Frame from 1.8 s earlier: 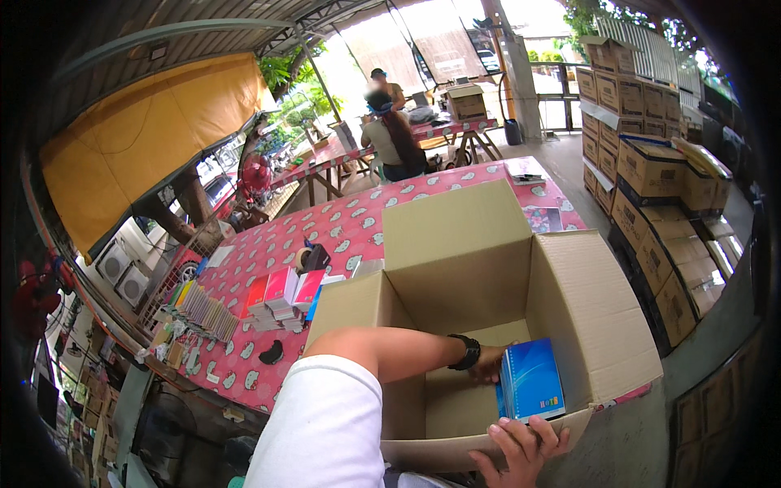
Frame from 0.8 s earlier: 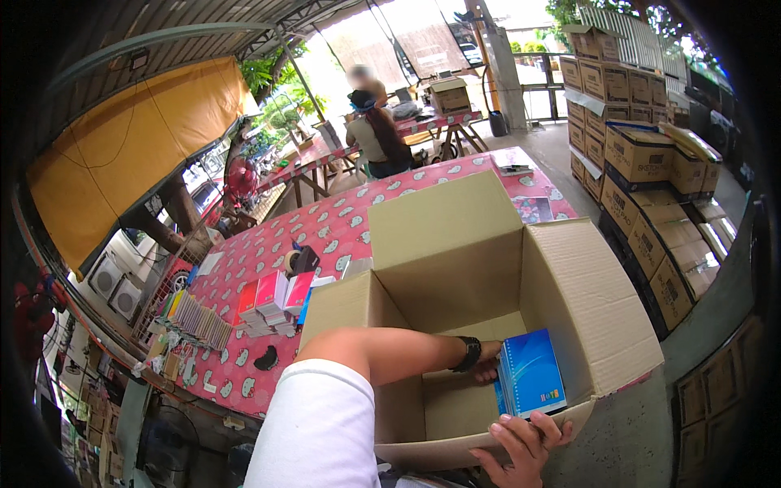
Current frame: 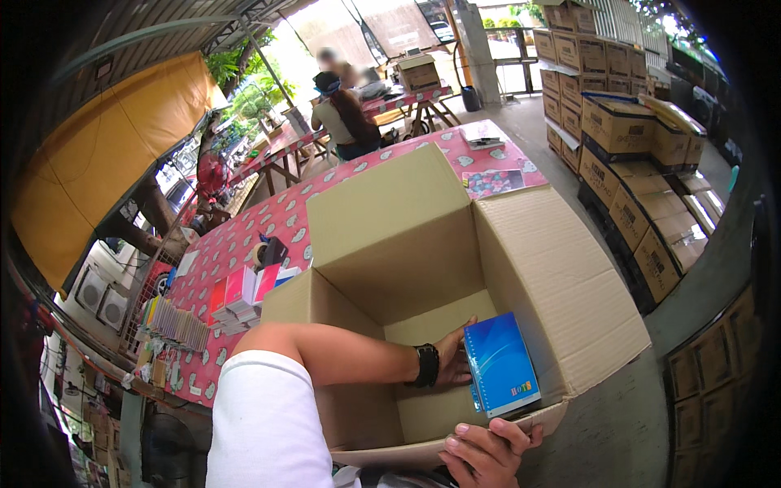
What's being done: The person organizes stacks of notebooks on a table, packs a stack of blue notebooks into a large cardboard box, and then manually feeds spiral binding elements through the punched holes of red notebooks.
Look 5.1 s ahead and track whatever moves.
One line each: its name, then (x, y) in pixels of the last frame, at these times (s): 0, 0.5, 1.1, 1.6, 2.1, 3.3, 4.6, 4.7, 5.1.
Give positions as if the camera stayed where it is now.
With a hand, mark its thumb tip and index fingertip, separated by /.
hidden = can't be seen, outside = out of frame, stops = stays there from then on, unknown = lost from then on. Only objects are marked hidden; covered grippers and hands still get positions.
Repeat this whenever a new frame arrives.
large open cardboard box: (433, 317) (457, 344) stops
thick stack of blue notebooks: (500, 364) (494, 362) (494, 354) (384, 303) (220, 366) (272, 392) stops
left hand: (474, 314)/(489, 346) (475, 335)/(490, 356) (473, 319)/(493, 342) (358, 244)/(408, 247) (199, 324)/(230, 331) (250, 383)/(263, 378) (245, 373)/(263, 384) (250, 382)/(266, 382) (263, 396)/(258, 379)
right hand: (444, 455)/(448, 443) (470, 439)/(487, 395) (484, 386)/(489, 362) (350, 351)/(422, 178) (192, 372)/(240, 322) (284, 384)/(285, 384) (283, 382)/(290, 383) (276, 378)/(285, 382) (274, 378)/(285, 381)

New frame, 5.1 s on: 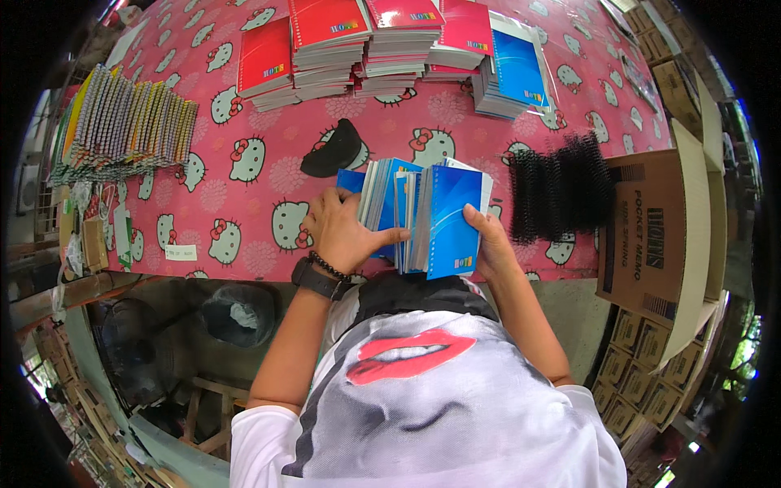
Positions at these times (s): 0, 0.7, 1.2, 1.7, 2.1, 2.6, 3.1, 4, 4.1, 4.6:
thick stack of blue notebooks: (425, 217) (433, 221) (431, 221) (440, 220) (568, 72) (516, 50) stops
left hand: (405, 238)/(359, 199) (403, 220)/(370, 185) (401, 213)/(379, 197) (393, 215)/(372, 196) (393, 211)/(375, 194) (386, 212)/(375, 194) (434, 198)/(419, 152) (535, 142)/(550, 87) (528, 164)/(549, 100) (448, 225)/(467, 175)
right hand: (467, 207)/(449, 205) (480, 219)/(453, 210) (478, 217)/(451, 210) (496, 212)/(464, 204) (590, 61)/(566, 57) (541, 36)/(576, 25) (442, 202)/(480, 139) (466, 233)/(470, 180) (464, 225)/(466, 179) (496, 233)/(526, 187)

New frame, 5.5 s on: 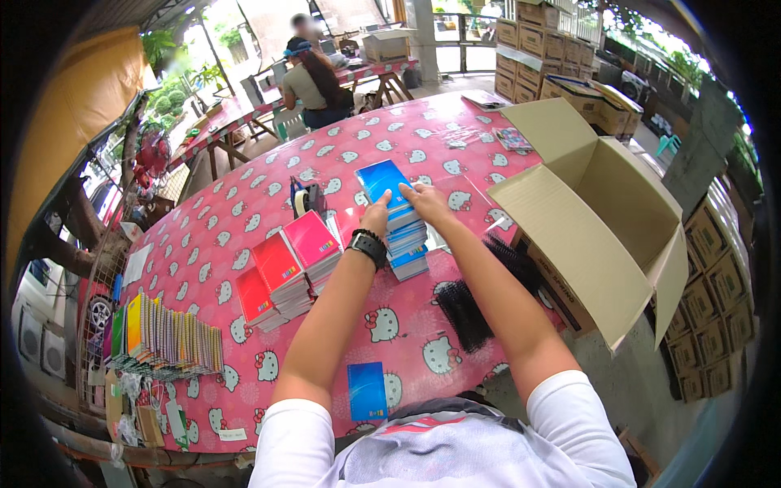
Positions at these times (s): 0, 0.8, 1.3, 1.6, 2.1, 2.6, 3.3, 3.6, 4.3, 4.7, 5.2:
large open cardboard box: (592, 226) (592, 226) (607, 230) (606, 226) (610, 226) (630, 219) (701, 239) (734, 268) (749, 202) hidden hidden
small notebook stack with white top page: hidden (635, 241) (594, 268) (587, 280) (599, 276) (642, 170) (508, 243) (565, 237) (622, 233) (601, 316) (429, 444)
left hand: (382, 191)/(390, 197) (513, 142)/(503, 116) (601, 242)/(582, 247) (596, 253)/(582, 270) (613, 248)/(602, 262) (631, 157)/(623, 151) (503, 250)/(487, 237) (567, 240)/(552, 230) (636, 238)/(620, 229) (616, 324)/(593, 308) (434, 455)/(418, 441)
right hand: (396, 186)/(407, 192) (662, 359)/(661, 327) (640, 302)/(644, 283) (641, 293)/(642, 284) (644, 290)/(646, 282) (664, 263)/(667, 255) (709, 257)/(723, 259) (738, 280)/(749, 284) (736, 206)/(740, 196) (633, 293)/(606, 271) (452, 439)/(418, 420)

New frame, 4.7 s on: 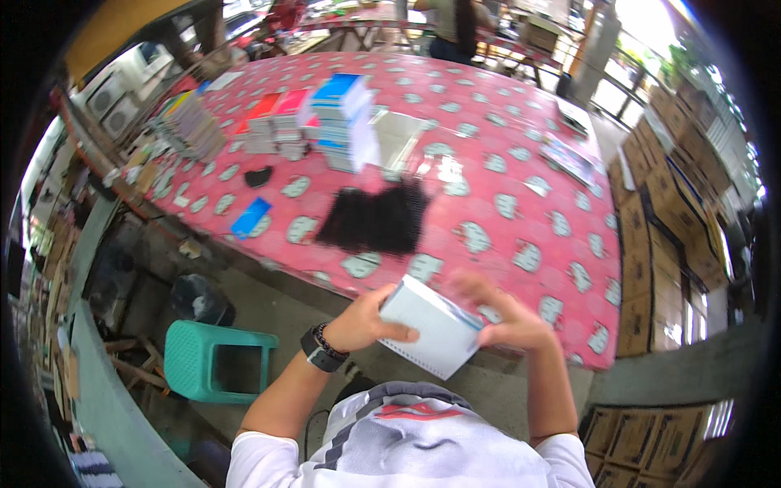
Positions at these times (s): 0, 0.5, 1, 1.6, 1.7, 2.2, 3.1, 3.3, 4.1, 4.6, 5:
small notebook stack with white top page: (430, 327) (245, 282) (214, 255) (291, 211) (310, 212) (412, 171) hidden hidden hidden hidden (380, 164)
loose blue notebook cover: (250, 217) (250, 217) (254, 211) (290, 215) (309, 216) (418, 177) hidden hidden hidden hidden hidden
green plastic stool: (214, 362) (214, 362) (214, 362) hidden hidden hidden (209, 364) (212, 357) (227, 304) (236, 303) (224, 297)
left hand: (411, 333)/(413, 296) (227, 277)/(239, 271) (201, 241)/(208, 240) (280, 199)/(299, 199) (294, 197)/(315, 191) (245, 188)/(253, 181) (231, 345)/(227, 342) (233, 330)/(234, 330) (254, 280)/(245, 269) (245, 313)/(229, 306) (243, 300)/(235, 295)
right hand: (474, 338)/(467, 281) (237, 270)/(246, 250) (243, 228)/(239, 212) (283, 201)/(319, 200) (299, 199)/(336, 201) (402, 165)/(433, 165) (238, 244)/(239, 229) (233, 249)/(232, 223) (229, 244)/(225, 219) (234, 244)/(233, 217) (234, 250)/(231, 223)

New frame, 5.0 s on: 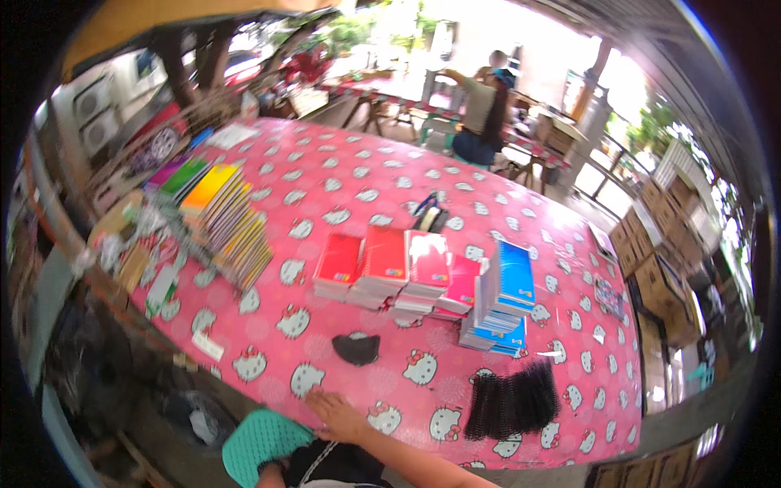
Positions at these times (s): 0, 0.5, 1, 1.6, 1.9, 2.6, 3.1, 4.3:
green plastic stool: (262, 447) (259, 444) (252, 454) (260, 450) (264, 448) (262, 453) (240, 415) (240, 415)
black half-round pad: (356, 349) (356, 349) (356, 349) (356, 349) (356, 349) (356, 349) (356, 349) (388, 375)
left hand: (286, 447)/(268, 437) (288, 443)/(273, 431) (310, 453)/(296, 444) (303, 453)/(291, 447) (287, 450)/(276, 444) (279, 461)/(268, 457) (168, 325)/(167, 324) (270, 328)/(270, 317)
right hand: (318, 431)/(308, 399) (324, 436)/(310, 402) (324, 445)/(309, 411) (321, 446)/(304, 412) (320, 440)/(304, 409) (320, 435)/(307, 411) (299, 394)/(299, 376) (378, 393)/(394, 383)

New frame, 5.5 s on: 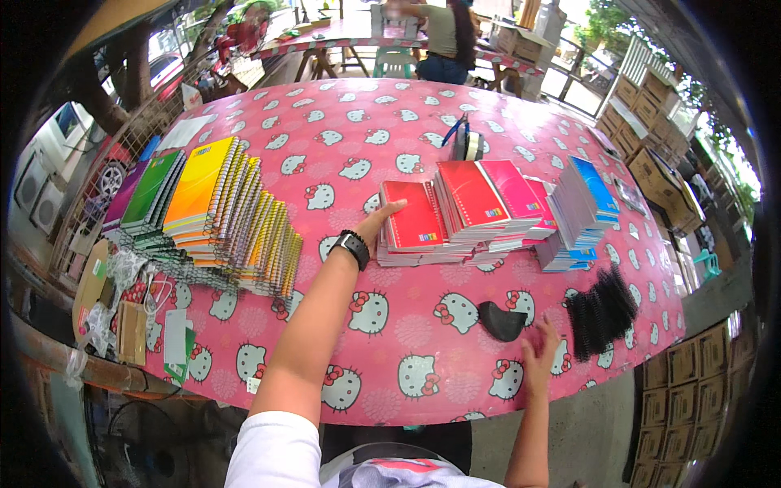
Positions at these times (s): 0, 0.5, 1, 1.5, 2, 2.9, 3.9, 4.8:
black half-round pad: (502, 321) (532, 333) (544, 346) stops
stack of red notebooks: (411, 223) (406, 298) (447, 306) (438, 313) (438, 314) (429, 318) (443, 302) (441, 298)
red notebook with barcode label: hidden hidden (452, 267) (452, 267) (483, 279) (451, 380) (432, 341) (433, 328)
left hand: (396, 195)/(406, 215) (388, 318)/(402, 238) (425, 344)/(456, 281) (425, 349)/(413, 283) (414, 363)/(396, 306) (422, 365)/(386, 311) (418, 269)/(418, 261) (419, 351)/(384, 305)
right hand: (521, 342)/(534, 325) (525, 348)/(539, 331) (445, 347)/(480, 310) (488, 305)/(513, 285) (506, 290)/(509, 273) (460, 386)/(488, 362) (429, 342)/(479, 312) (437, 332)/(473, 305)

